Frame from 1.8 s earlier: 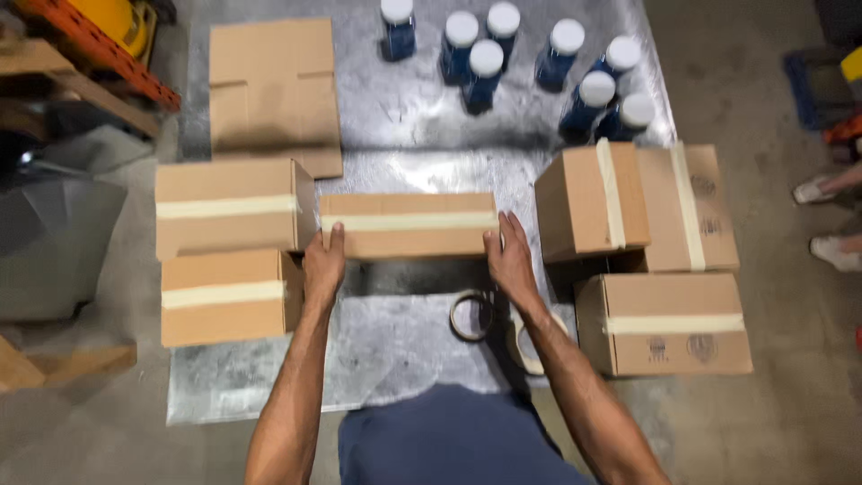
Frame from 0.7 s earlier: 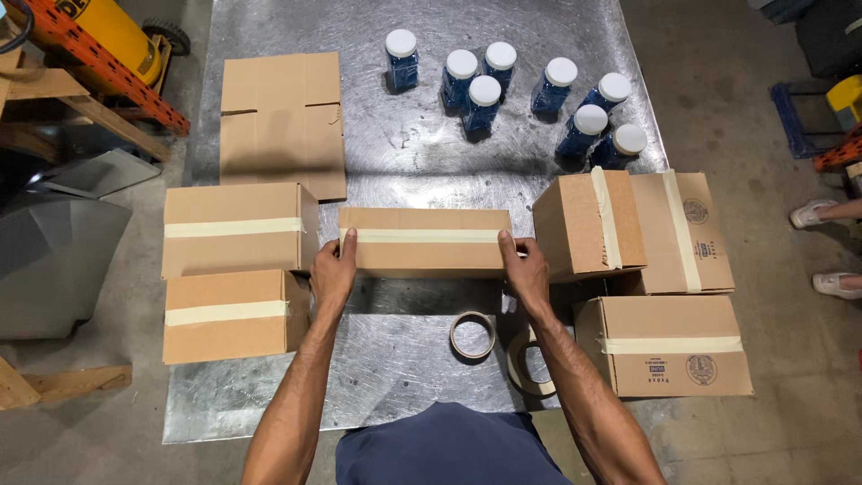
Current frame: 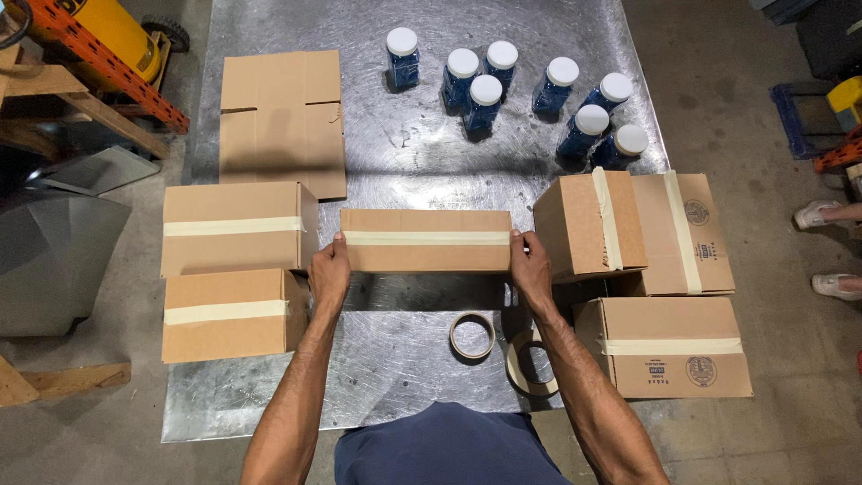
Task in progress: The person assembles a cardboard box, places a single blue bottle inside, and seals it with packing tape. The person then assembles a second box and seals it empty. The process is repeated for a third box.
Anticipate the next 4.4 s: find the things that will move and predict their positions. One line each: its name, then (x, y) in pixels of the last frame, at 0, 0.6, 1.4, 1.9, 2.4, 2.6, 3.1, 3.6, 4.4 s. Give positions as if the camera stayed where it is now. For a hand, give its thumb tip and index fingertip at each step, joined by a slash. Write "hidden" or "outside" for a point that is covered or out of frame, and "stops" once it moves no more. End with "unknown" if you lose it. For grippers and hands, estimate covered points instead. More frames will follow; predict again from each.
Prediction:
long taped cardboard box: (426, 241) (428, 224) (419, 257) (420, 230) stops
left hand: (340, 237)/(351, 251) (355, 255)/(341, 231) (369, 283)/(337, 272) (365, 242)/(332, 226) (365, 239)/(325, 211) (349, 197)/(340, 185) (371, 210)/(343, 185) (370, 210)/(339, 184) (368, 217)/(335, 184)
right hand: (518, 231)/(512, 244) (503, 258)/(517, 240) (498, 236)/(503, 223) (490, 228)/(501, 211) (391, 182)/(392, 170) (362, 183)/(363, 176) (318, 175)/(343, 168) (323, 124)/(345, 102) (337, 107)/(344, 107)

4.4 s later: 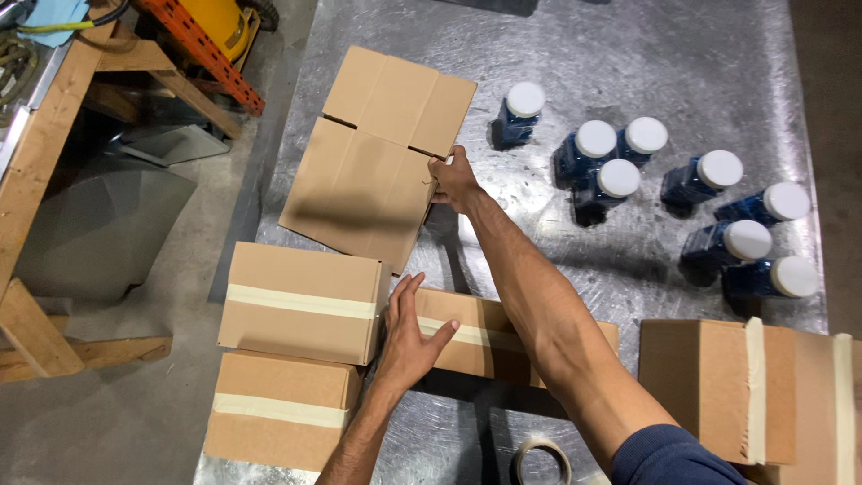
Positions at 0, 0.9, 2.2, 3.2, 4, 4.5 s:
long taped cardboard box: (509, 339) (509, 339) (509, 339) (459, 245) (350, 192) (334, 187)
foldable cardboard box with round stamp: (379, 156) (548, 126) (665, 199) stops
left hand: (456, 325)/(424, 273) (474, 220)/(453, 214) (496, 269)/(474, 248) (457, 276)/(437, 242) (377, 212)/(352, 185) (360, 202)/(345, 177)
right hand: (433, 159)/(440, 157) (593, 178)/(608, 176) (621, 317)/(627, 299) (530, 291)/(558, 271) (428, 211)/(441, 188) (442, 207)/(457, 197)

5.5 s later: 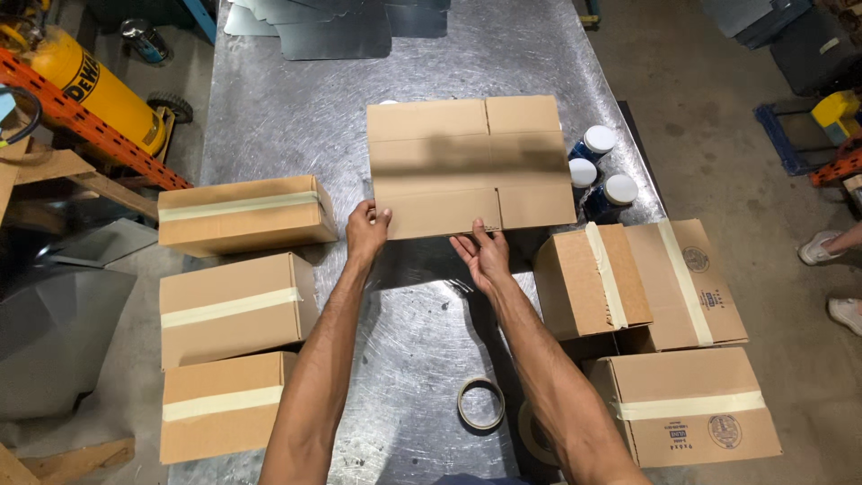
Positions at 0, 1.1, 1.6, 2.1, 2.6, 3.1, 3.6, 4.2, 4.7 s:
foldable cardboard box with round stamp: (470, 164) (436, 308) (430, 305) (431, 295) (447, 295) (440, 272) (430, 279) stops
left hand: (387, 211)/(380, 202) (356, 356)/(341, 336) (408, 388)/(395, 329) (388, 349)/(384, 336) (376, 329)/(370, 328) (353, 288)/(353, 305) (341, 290)/(346, 314) (366, 292)/(355, 276) (369, 317)/(370, 306)
right hand: (476, 219)/(481, 219) (505, 346)/(536, 334) (495, 366)/(513, 320) (499, 338)/(535, 304) (472, 300)/(508, 273) (513, 284)/(506, 254) (504, 281)/(501, 253) (509, 285)/(506, 235) (499, 302)/(489, 306)

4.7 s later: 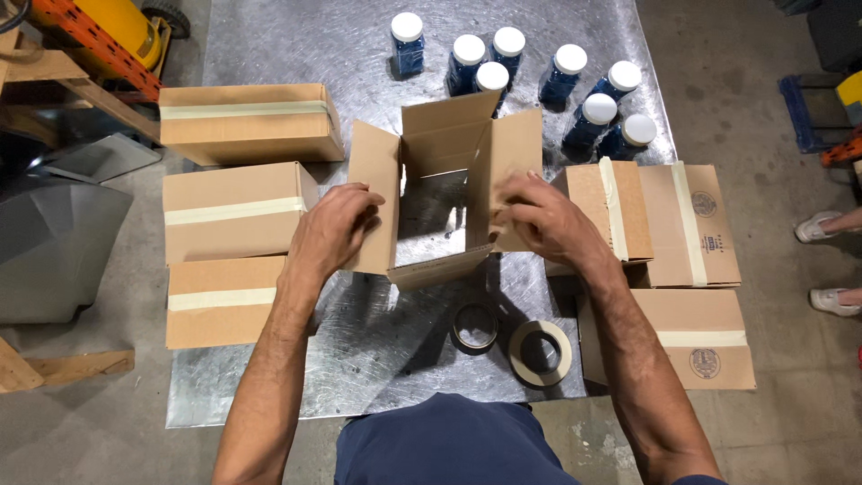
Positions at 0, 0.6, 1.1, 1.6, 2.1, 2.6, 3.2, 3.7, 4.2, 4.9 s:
left hand: (377, 221)/(379, 209) (389, 246)/(398, 200) (392, 177)/(372, 96) (391, 178)/(400, 157) (377, 171)/(389, 119) (370, 172)/(398, 139) (388, 183)/(400, 170) (429, 163)/(448, 139) (423, 192)/(417, 174) (415, 200)/(383, 176)
right hand: (507, 217)/(497, 220) (475, 233)/(476, 185) (468, 239)/(493, 190) (470, 239)/(496, 186) (474, 250)/(476, 209) (475, 254)/(471, 236) (476, 243)/(475, 224) (468, 214)/(490, 172) (464, 224)/(465, 199) (458, 217)/(484, 181)

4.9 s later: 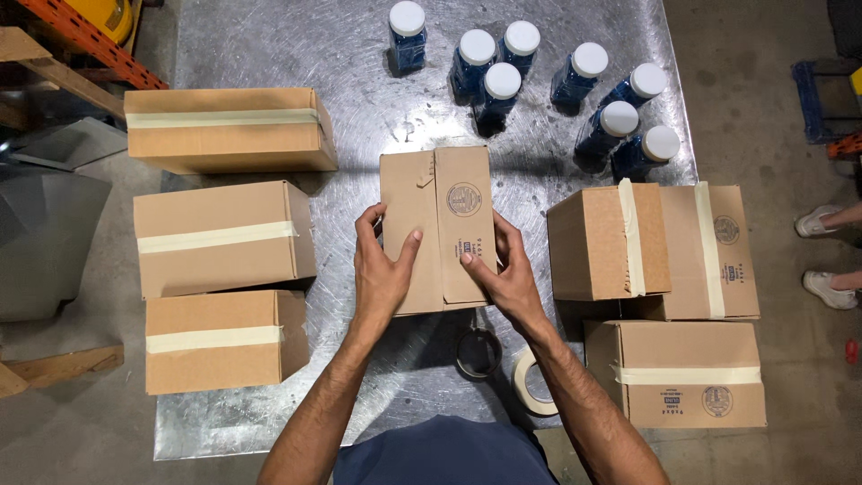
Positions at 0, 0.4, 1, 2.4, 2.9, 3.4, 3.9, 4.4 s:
thin masking tape roll: (477, 354) (477, 354) (474, 350) (437, 227) (420, 230) (416, 232) (419, 234) (426, 228)
left hand: (418, 234)/(382, 205) (465, 274)/(460, 255) (483, 303)/(457, 256) (442, 293)/(432, 298) (416, 238)/(413, 206) (407, 242)/(401, 213) (417, 246)/(410, 218) (420, 239)/(412, 215)
right hand: (466, 255)/(495, 210) (464, 254)/(496, 209) (466, 377)/(474, 329) (427, 259)/(445, 192) (421, 275)/(438, 183) (416, 253)/(423, 248) (422, 263)/(419, 236) (434, 258)/(438, 248)

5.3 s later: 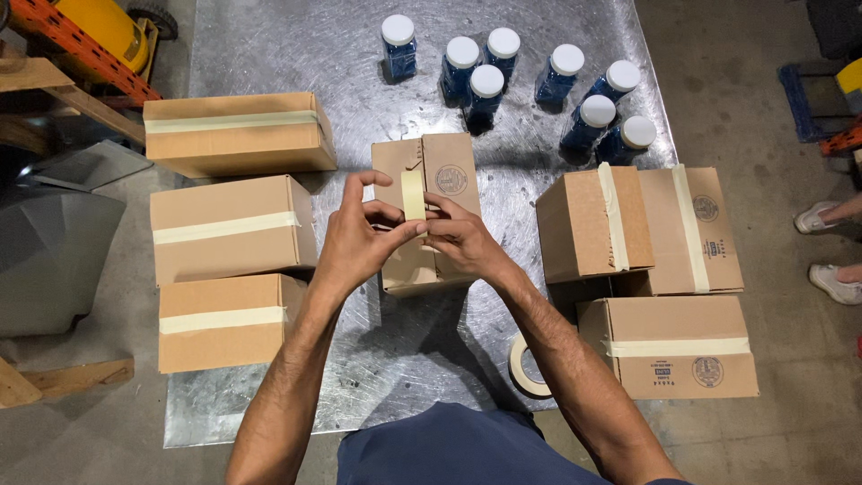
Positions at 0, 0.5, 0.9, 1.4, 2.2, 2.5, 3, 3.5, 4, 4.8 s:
left hand: (420, 227)/(385, 181) (424, 230)/(415, 200) (427, 224)/(416, 199) (427, 222)/(422, 216) (415, 233)/(396, 174) (413, 219)/(394, 172) (395, 205)/(395, 190) (394, 200)/(404, 191) (395, 205)/(395, 203) (398, 205)/(396, 195)

